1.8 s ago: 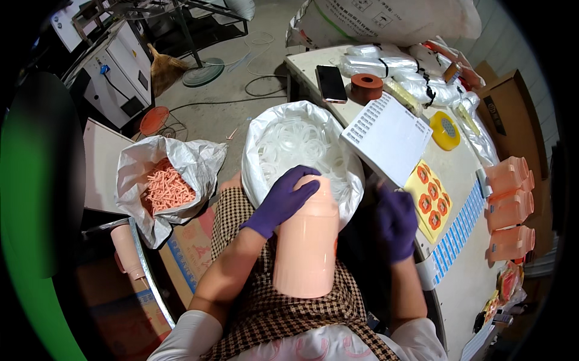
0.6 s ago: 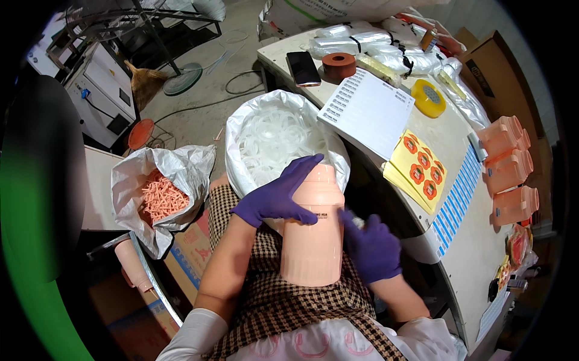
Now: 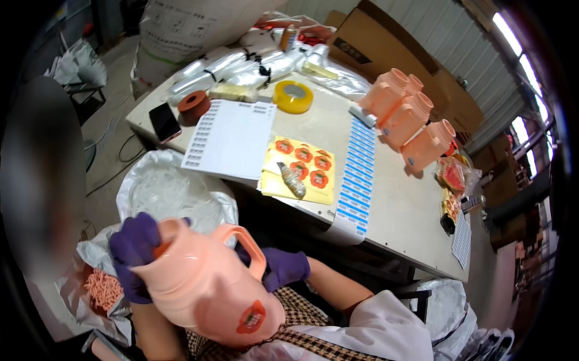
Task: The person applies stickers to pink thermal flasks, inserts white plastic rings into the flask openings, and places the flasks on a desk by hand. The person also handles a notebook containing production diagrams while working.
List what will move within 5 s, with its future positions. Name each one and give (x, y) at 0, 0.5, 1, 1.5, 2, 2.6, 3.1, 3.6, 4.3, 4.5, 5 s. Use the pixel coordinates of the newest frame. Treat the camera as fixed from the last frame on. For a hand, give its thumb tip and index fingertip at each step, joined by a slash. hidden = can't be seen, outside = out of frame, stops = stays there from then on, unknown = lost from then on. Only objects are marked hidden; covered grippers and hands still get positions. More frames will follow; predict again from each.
pink thermal flask: (213, 284) (416, 177) (413, 143) hidden hidden (417, 145) stops
pink thermal flask: (103, 351) (103, 351) (103, 351) (103, 351) (117, 360) (85, 343) (114, 272) (145, 275) (110, 297) (117, 288) (129, 282)
white plastic ring: hidden hidden hidden hidden hidden hidden hidden hidden hidden (193, 205) (189, 266)
left hand: (160, 250)/(158, 234) (228, 253)/(229, 242) (161, 280)/(163, 274) (137, 299)/(137, 294) outside outside (177, 267)/(128, 245) (209, 284)/(173, 265) (156, 296)/(110, 278) (179, 280)/(128, 257) (207, 279)/(170, 243)
right hand: (258, 291)/(233, 248) (406, 215)/(417, 209) (404, 166)/(415, 163) (393, 168)/(394, 163) (342, 187)/(337, 179) (267, 248)/(260, 246) (207, 297)/(183, 284) (201, 299)/(181, 280) (188, 192)/(190, 190) (187, 204)/(188, 202) (203, 274)/(187, 270)

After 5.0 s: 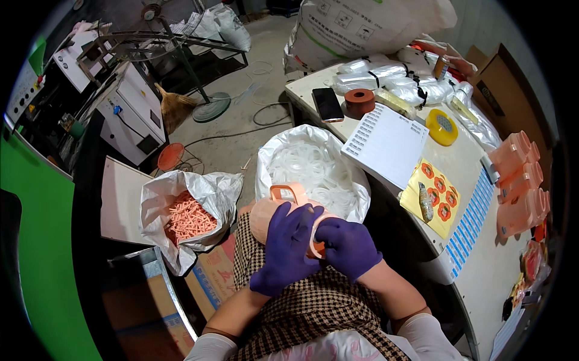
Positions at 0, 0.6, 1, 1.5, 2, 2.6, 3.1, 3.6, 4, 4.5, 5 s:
pink thermal flask: (288, 224) (304, 234) (319, 224) (316, 225) (318, 227) (321, 234) (280, 235) (320, 243) (328, 245) stops
small knife with wrapped handle: (425, 202) (425, 202) (425, 202) (425, 202) (425, 202) (425, 202) (425, 202) (424, 196) (443, 177) hidden hidden
small blue sticker: hidden hidden hidden hidden hidden (327, 194) (349, 207) hidden hidden hidden hidden
left hand: (323, 255)/(317, 209) (316, 263)/(304, 229) (312, 285)/(320, 284) (309, 284)/(321, 286) (307, 275)/(326, 280) (311, 275)/(333, 283) (241, 265)/(240, 231) (302, 198)/(310, 190) (397, 217)/(413, 201) (412, 226)/(424, 208) (406, 216)/(409, 210)
right hand: (326, 248)/(317, 239) (379, 282)/(382, 267) (447, 275)/(457, 268) (449, 272)/(455, 270) (429, 264)/(435, 260) (326, 189)/(332, 188) (353, 208)/(346, 210) (422, 202)/(432, 190) (441, 179)/(444, 172) (436, 193)/(436, 180) (423, 200)/(423, 190)

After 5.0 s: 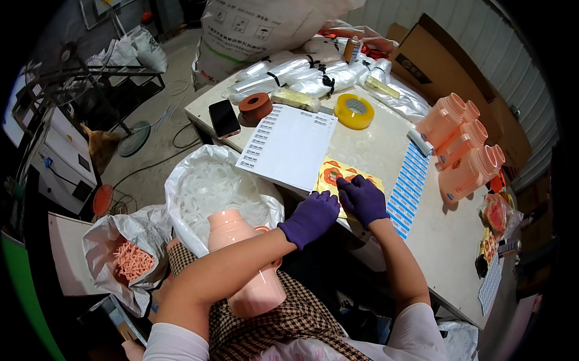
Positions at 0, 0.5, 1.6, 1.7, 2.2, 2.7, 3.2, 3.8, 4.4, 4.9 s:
pink thermal flask: (244, 263) (244, 263) (243, 263) (244, 263) (244, 266) (244, 266) (244, 266) (262, 265) (265, 263) (258, 265)
small knife with wrapped handle: hidden hidden (283, 267) (290, 243) (318, 132) hidden hidden hidden hidden hidden
orange flower sticker: (333, 176) (342, 181) (252, 263) (247, 267) (250, 268) (250, 268) (250, 268) hidden hidden hidden
left hand: (327, 213)/(330, 206) (282, 200)/(291, 189) (252, 269)/(234, 233) (252, 271)/(232, 232) (294, 194)/(293, 167) (287, 205)/(289, 176) (211, 226)/(215, 212) (260, 206)/(258, 208) (264, 203)/(261, 205) (256, 252)/(249, 202)
right hand: (343, 192)/(341, 182) (356, 213)/(354, 194) (281, 276)/(266, 268) (289, 274)/(276, 263) (312, 134)/(313, 131) (313, 117)/(314, 115) (326, 223)/(318, 205) (283, 276)/(266, 263) (288, 264)/(268, 252) (315, 246)/(300, 229)

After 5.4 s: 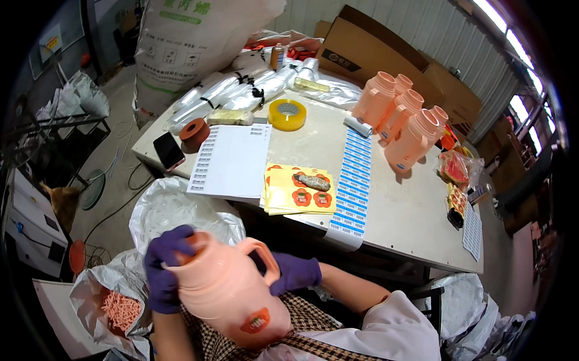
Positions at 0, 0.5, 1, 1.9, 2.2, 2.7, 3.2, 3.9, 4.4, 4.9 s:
pink thermal flask: (231, 291) (420, 187) (408, 153) stops
orange flower sticker: (256, 320) (405, 188) (398, 150) stops
left hand: (179, 267)/(177, 255) (245, 280)/(246, 274) (242, 314)/(246, 312) (239, 314)/(241, 312) (238, 299)/(238, 299) (237, 291)/(233, 292) (245, 274)/(238, 279) (233, 298)/(232, 285) outside outside
right hand: (267, 287)/(247, 247) (420, 207)/(432, 203) (406, 190)/(415, 184) (397, 192)/(398, 187) (395, 191)/(395, 186) (396, 191)/(396, 187) (392, 191)/(392, 188) (408, 185)/(407, 179) (235, 291)/(228, 294) (256, 273)/(243, 273)

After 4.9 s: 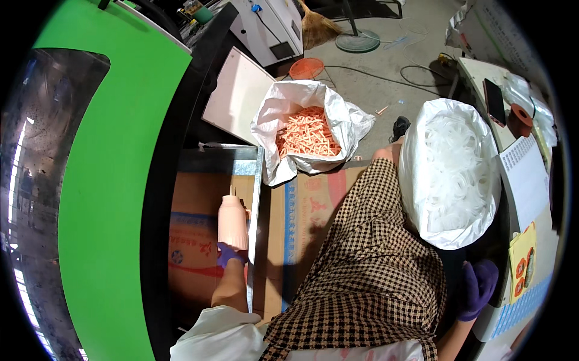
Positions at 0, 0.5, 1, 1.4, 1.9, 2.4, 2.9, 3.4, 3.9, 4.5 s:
pink thermal flask: (233, 226) (367, 173) (414, 242) (418, 242) (413, 235) (417, 235) (266, 104) (338, 205) (356, 201) (401, 190)
white plastic ring: hidden hidden hidden hidden hidden hidden hidden (451, 195) (371, 222) hidden
left hand: (227, 236)/(231, 238) (320, 211)/(316, 192) (394, 262)/(407, 184) (422, 270)/(439, 222) (420, 283)/(436, 242) (428, 288)/(448, 252) (253, 109)/(177, 92) (348, 224)/(324, 174) (379, 240)/(390, 201) (380, 273)/(399, 253)
right hand: (466, 270)/(469, 262) (469, 254)/(480, 204) (414, 291)/(455, 214) (416, 282)/(425, 266) (404, 288)/(415, 277) (408, 296)/(417, 276) (445, 179)/(452, 171) (447, 193)/(449, 189) (366, 233)/(367, 224) (444, 290)/(453, 280)

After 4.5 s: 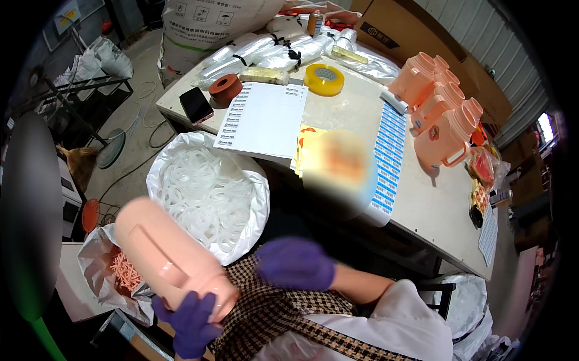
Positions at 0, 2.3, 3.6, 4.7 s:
pink thermal flask: (174, 259) (207, 256) (236, 247) (240, 245)
small knife with wrapped handle: (344, 149) (344, 149) (347, 166) (281, 241)
orange flower sticker: hidden hidden (336, 147) (250, 242)
left hand: (227, 312)/(209, 296) (156, 222)/(164, 206) (329, 191)/(330, 167) (204, 202)/(204, 186)
right hand: (270, 276)/(261, 267) (280, 242)/(276, 238) (343, 164)/(344, 157) (274, 252)/(262, 241)

